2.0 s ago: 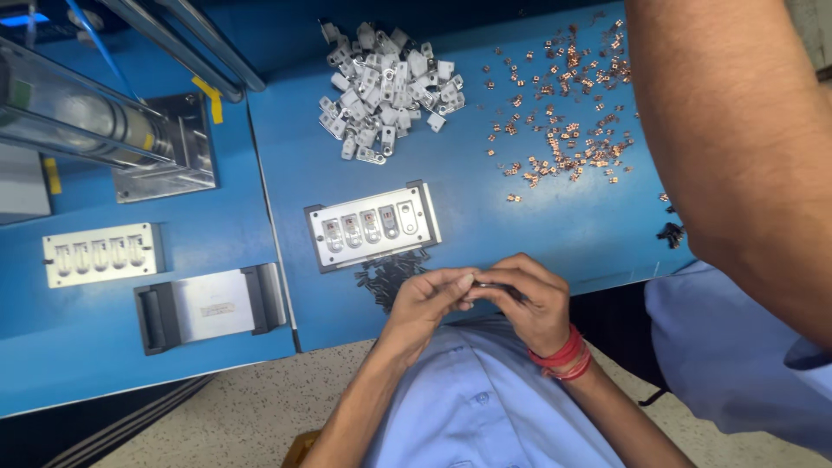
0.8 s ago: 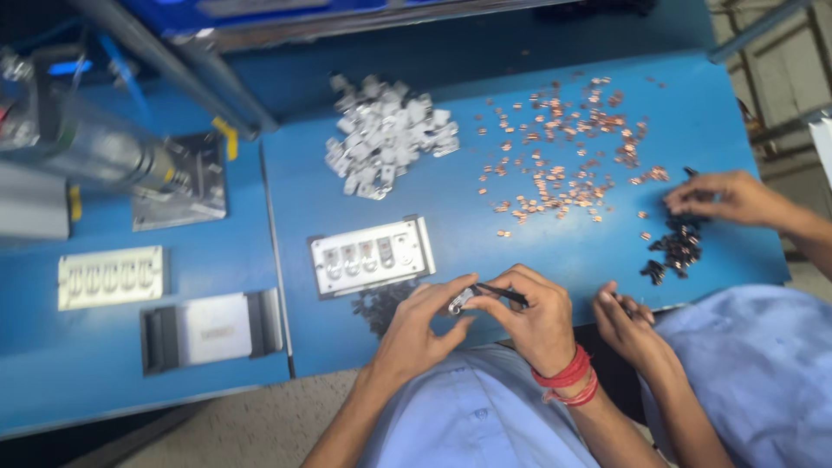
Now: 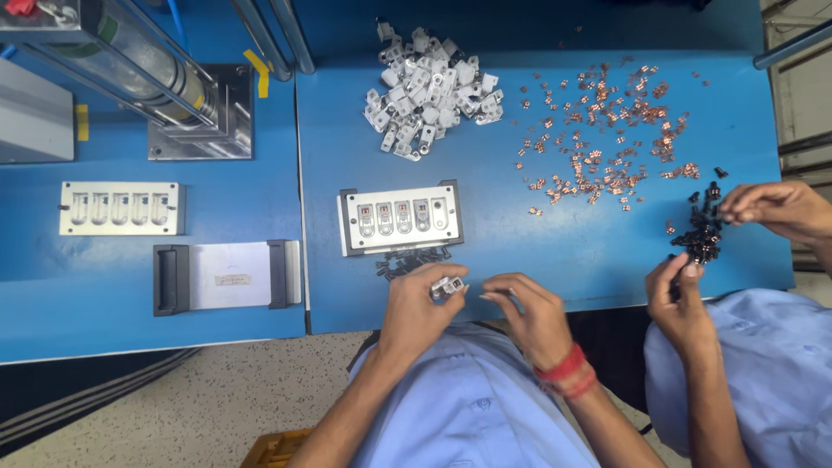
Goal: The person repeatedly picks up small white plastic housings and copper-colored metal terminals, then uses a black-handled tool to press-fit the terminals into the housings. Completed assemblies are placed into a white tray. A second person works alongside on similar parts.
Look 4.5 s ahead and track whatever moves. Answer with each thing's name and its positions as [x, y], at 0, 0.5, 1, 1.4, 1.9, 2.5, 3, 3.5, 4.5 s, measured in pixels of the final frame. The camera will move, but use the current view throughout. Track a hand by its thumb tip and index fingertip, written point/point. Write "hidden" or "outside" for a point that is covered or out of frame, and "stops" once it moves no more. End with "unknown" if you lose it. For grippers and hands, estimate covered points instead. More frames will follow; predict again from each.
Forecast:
black tweezers: [504, 294] [506, 301] [454, 209] [495, 255] [511, 260] [578, 241] [568, 258] [465, 281] [431, 300]
five-slot metal fixture tray: [402, 217] [402, 217] [399, 216] [394, 217] [217, 276] [213, 270] stops
small white plastic housing: [447, 287] [433, 274] [437, 210] [430, 214] [258, 271] stops
small black plastic insert: hidden hidden hidden hidden hidden hidden hidden [428, 267] [404, 293]
left hand: [462, 287]/[463, 267] [443, 295]/[450, 253] [409, 259]/[406, 214] [379, 234]/[374, 228] [209, 294]/[201, 281] [450, 262]/[446, 251] [454, 260]/[454, 259] [418, 269]/[417, 262] [250, 209]/[256, 151]
right hand: [489, 295]/[490, 285] [487, 289]/[478, 272] [432, 224]/[439, 190] [463, 267]/[471, 236] [486, 264]/[484, 250] [556, 240]/[565, 231] [533, 251]/[540, 242] [438, 275]/[433, 254] [408, 305]/[404, 291]

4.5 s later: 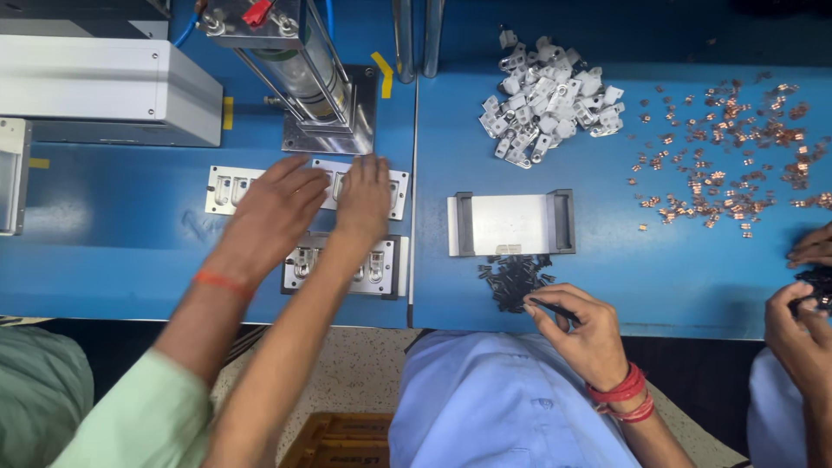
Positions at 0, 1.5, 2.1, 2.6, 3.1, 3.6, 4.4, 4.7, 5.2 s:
black tweezers: [556, 309] [639, 325] [616, 298] [604, 301] [603, 281] [693, 285] [649, 306] [634, 313] [628, 307]
five-slot metal fixture tray: [360, 190] [517, 219] stops
small white plastic housing: hidden [512, 155] [555, 276] [547, 277] [483, 216] [497, 215] stops
small black plastic insert: [528, 300] [603, 310] hidden hidden hidden hidden hidden hidden hidden
left hand: [372, 211]/[385, 158] [520, 162]/[519, 143] [570, 279]/[579, 259] [556, 289]/[574, 265] [491, 225]/[483, 200] [571, 283]/[568, 264] [575, 290]/[573, 270] [556, 293]/[571, 278] [586, 293]/[591, 273]
right hand: [532, 312]/[528, 298] [608, 322]/[613, 307] [596, 297]/[595, 283] [595, 311]/[600, 295] [599, 289]/[603, 278] [673, 275]/[671, 271] [622, 304]/[624, 287] [608, 311]/[613, 296] [608, 302]/[609, 280]

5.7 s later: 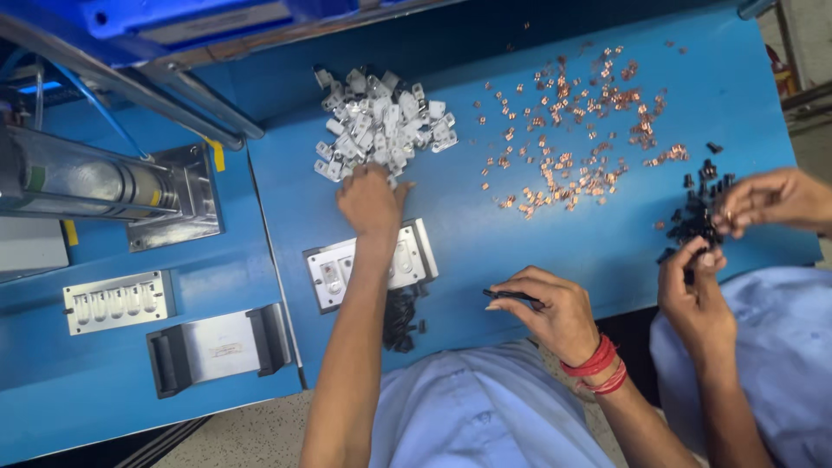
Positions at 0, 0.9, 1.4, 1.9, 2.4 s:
black tweezers: [517, 298] [531, 334] [467, 312] [473, 345] [435, 353]
small white plastic housing: hidden [445, 284] [419, 323] [430, 322] [398, 333]
small black plastic insert: [489, 292] [492, 317] hidden hidden hidden
left hand: [407, 179]/[382, 172] [458, 289]/[439, 268] [424, 329]/[428, 308] [438, 330]/[443, 305] [409, 348]/[415, 315]
right hand: [491, 303]/[493, 285] [492, 331]/[498, 317] [432, 322]/[440, 312] [472, 360]/[477, 350] [427, 363]/[428, 354]

